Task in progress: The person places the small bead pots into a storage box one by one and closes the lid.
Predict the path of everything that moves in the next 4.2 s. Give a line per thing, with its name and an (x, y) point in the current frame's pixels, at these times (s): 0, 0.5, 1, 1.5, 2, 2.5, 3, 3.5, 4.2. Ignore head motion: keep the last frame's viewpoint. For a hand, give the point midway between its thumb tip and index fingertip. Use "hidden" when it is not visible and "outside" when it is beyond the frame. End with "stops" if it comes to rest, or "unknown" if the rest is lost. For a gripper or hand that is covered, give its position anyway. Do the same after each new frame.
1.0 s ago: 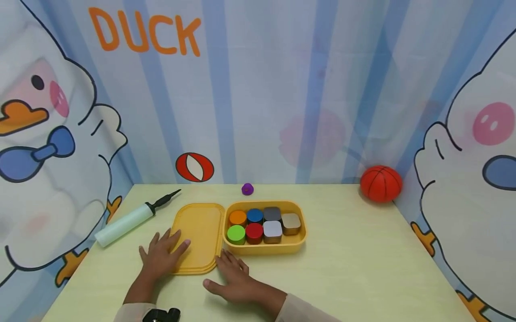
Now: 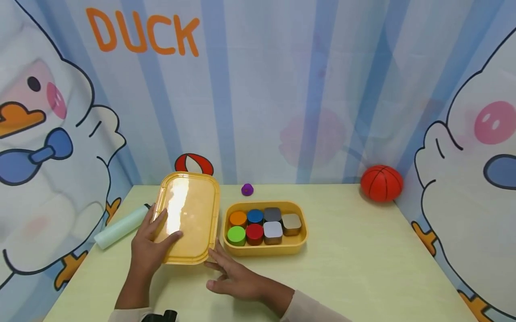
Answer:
yellow plastic box lid: (186, 218) (197, 208) (218, 206) (227, 201) (239, 190) (243, 185) (243, 189) (256, 203) (266, 219)
left hand: (180, 215) (187, 208) (206, 205) (207, 201) (206, 196) (208, 192) (219, 198) (229, 208) (245, 227)
right hand: (210, 254) (231, 228) (249, 187) (256, 188) (276, 189) (277, 172) (285, 171) (285, 190) (290, 218)

